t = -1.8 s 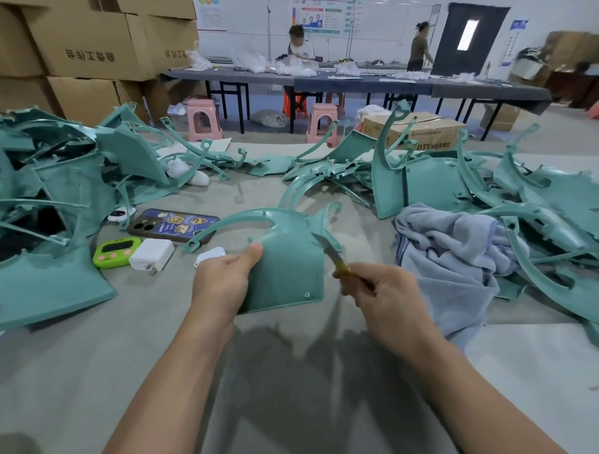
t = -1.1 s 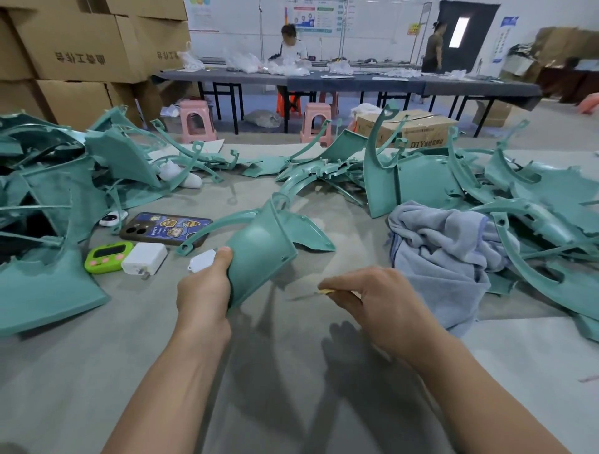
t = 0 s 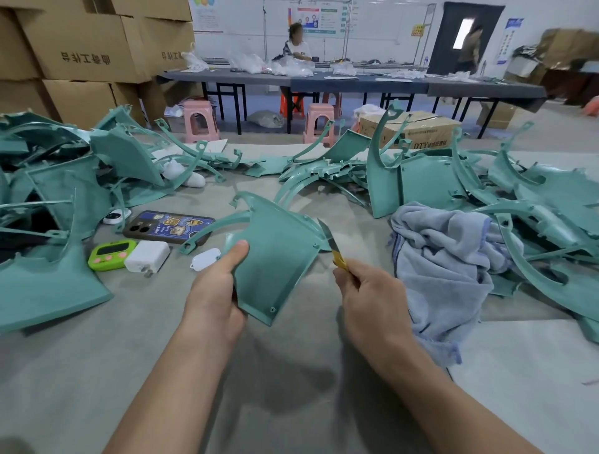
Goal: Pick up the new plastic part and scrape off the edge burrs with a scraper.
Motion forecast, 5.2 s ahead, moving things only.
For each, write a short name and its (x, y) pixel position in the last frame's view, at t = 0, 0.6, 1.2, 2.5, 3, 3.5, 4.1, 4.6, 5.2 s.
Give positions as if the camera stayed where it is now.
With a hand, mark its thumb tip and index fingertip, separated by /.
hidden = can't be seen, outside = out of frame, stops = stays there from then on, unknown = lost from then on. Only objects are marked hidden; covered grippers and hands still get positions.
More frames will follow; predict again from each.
teal plastic part with curved arm: (274, 257) (260, 255) (254, 254) (263, 257) (261, 259) (255, 256) (256, 252) (305, 252) (267, 231)
yellow-handled scraper: (337, 256) (308, 273) (304, 270) (332, 255) (324, 265) (285, 309) (335, 266) (336, 274) (336, 284)
left hand: (249, 243)/(259, 240) (238, 242)/(243, 236) (234, 241)/(241, 237) (244, 243)/(250, 242) (242, 244)/(246, 241) (234, 244)/(240, 238) (235, 240)/(245, 230) (273, 253)/(292, 244) (268, 253)/(268, 223)
right hand: (338, 265)/(336, 280) (315, 286)/(317, 292) (311, 285)/(314, 290) (332, 265)/(336, 285) (327, 279)/(325, 291) (294, 312)/(290, 311) (343, 268)/(362, 303) (348, 258)/(340, 279) (426, 269)/(448, 229)

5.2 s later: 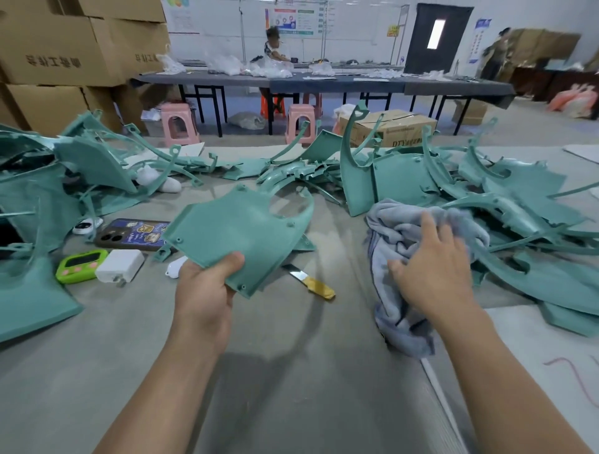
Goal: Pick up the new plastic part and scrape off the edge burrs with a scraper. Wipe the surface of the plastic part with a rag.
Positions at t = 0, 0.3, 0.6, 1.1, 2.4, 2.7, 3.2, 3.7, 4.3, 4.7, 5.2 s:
teal plastic part with curved arm: (240, 234) (252, 245) (243, 239) (267, 247) (219, 276) (199, 255) (193, 251) (177, 259) (171, 245) (193, 270) (154, 268)
blue-gray rag: (412, 257) (388, 252) (297, 265) (316, 273) (302, 314) (283, 333) (254, 330) (249, 322) (240, 334) (239, 376) (401, 252)
left hand: (242, 256)/(239, 227) (257, 263)/(260, 236) (262, 260)/(278, 244) (276, 301)/(295, 268) (189, 245)/(179, 214) (200, 239)/(191, 205) (208, 260)/(228, 250) (192, 266)/(216, 229) (194, 265)/(195, 260) (168, 275)/(175, 227) (121, 280)/(115, 222)
right hand: (399, 264)/(419, 224) (394, 233)/(390, 210) (266, 294)/(263, 249) (309, 258)/(321, 232) (297, 268)/(294, 239) (265, 297)/(242, 263) (230, 262)/(234, 263) (226, 245)/(228, 252) (206, 277)/(197, 279) (245, 383)/(223, 385) (418, 230)/(427, 219)

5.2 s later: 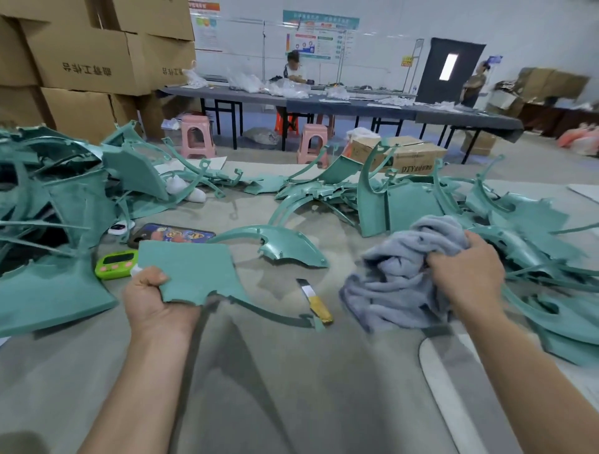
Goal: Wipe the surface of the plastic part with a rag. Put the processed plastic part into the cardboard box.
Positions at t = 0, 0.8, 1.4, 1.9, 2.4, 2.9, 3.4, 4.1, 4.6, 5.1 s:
teal plastic part with curved arm: (192, 271) (276, 270) (297, 276) (273, 266) (290, 286) (250, 269) (416, 319) hidden hidden hidden
left hand: (167, 279)/(161, 228) (273, 272)/(259, 255) (275, 308)/(291, 289) (258, 279)/(265, 262) (267, 255)/(287, 241) (219, 263)/(224, 263) (368, 310)/(377, 321) outside outside outside
right hand: (427, 256)/(435, 246) (298, 303)/(293, 302) (317, 273)/(296, 306) (285, 314)/(281, 297) (283, 326)/(277, 283) (331, 367)/(285, 320) (504, 343)/(475, 324) unknown

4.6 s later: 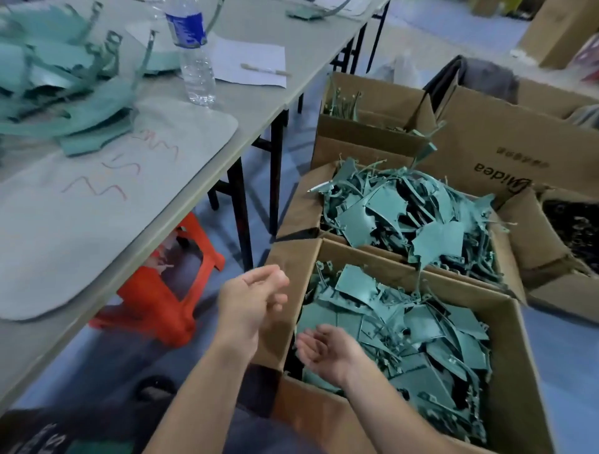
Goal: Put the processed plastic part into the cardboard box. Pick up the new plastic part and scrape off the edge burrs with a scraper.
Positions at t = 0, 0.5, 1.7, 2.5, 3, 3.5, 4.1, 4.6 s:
left hand: (282, 277)/(280, 271) (75, 242)/(63, 239) outside unknown
right hand: (314, 331)/(303, 334) (89, 227)/(62, 222) outside outside outside outside outside outside

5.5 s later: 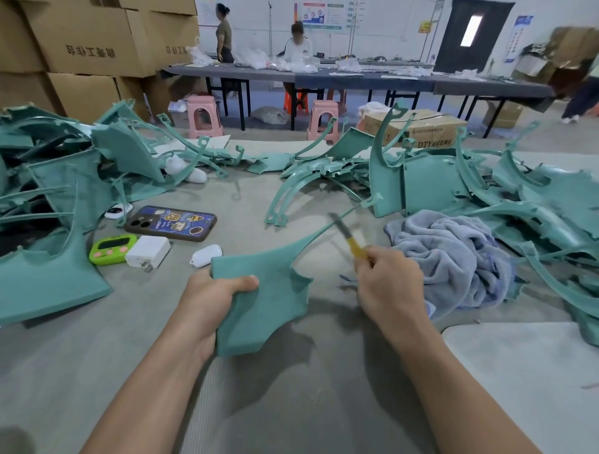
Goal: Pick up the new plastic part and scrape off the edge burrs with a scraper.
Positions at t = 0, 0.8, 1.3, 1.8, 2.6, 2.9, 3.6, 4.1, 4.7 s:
teal plastic part with curved arm: (262, 295) (256, 296) (262, 305) (253, 294) (259, 309) (257, 301) (250, 290) (237, 283) (288, 285)
yellow-handled scraper: (352, 242) (360, 254) (365, 240) (328, 255) (327, 289) (331, 293) (314, 277) (312, 303) (342, 246)
left hand: (257, 284)/(251, 274) (254, 287)/(252, 282) (258, 295)/(256, 285) (252, 282)/(244, 269) (258, 294)/(258, 290) (252, 285)/(249, 284) (241, 273)/(236, 271) (227, 267)/(221, 258) (254, 280)/(236, 242)
right hand: (367, 258)/(372, 274) (367, 264)/(365, 277) (372, 252)/(376, 275) (338, 271)/(349, 286) (344, 288)/(333, 291) (348, 294)/(332, 297) (328, 285)/(331, 292) (331, 298)/(310, 300) (328, 268)/(327, 289)

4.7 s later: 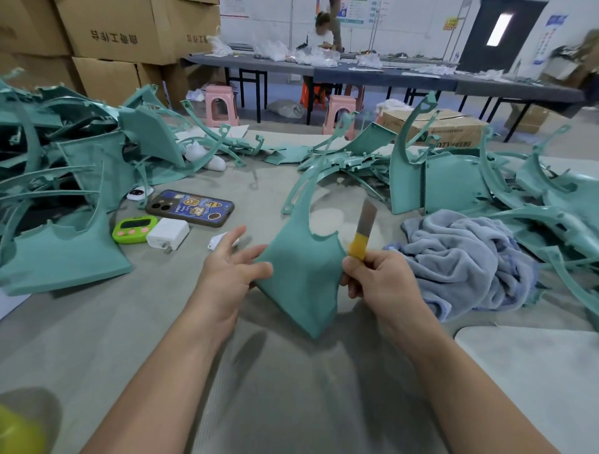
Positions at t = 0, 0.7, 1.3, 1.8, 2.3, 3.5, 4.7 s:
teal plastic part with curved arm: (304, 273) (273, 265) (270, 259) (271, 259) (273, 259) (268, 263) (247, 250)
yellow-handled scraper: (360, 239) (340, 245) (328, 252) (320, 254) (333, 262) (349, 238) (316, 286)
left hand: (271, 266)/(255, 229) (253, 260)/(255, 239) (242, 274)/(250, 260) (244, 273)/(252, 261) (243, 273)/(253, 260) (239, 273)/(241, 248) (219, 232)/(228, 234)
right hand: (345, 259)/(343, 280) (337, 266)/(332, 288) (328, 262)/(331, 298) (322, 268)/(328, 301) (336, 268)/(345, 300) (353, 253)/(351, 279) (318, 286)/(303, 284)

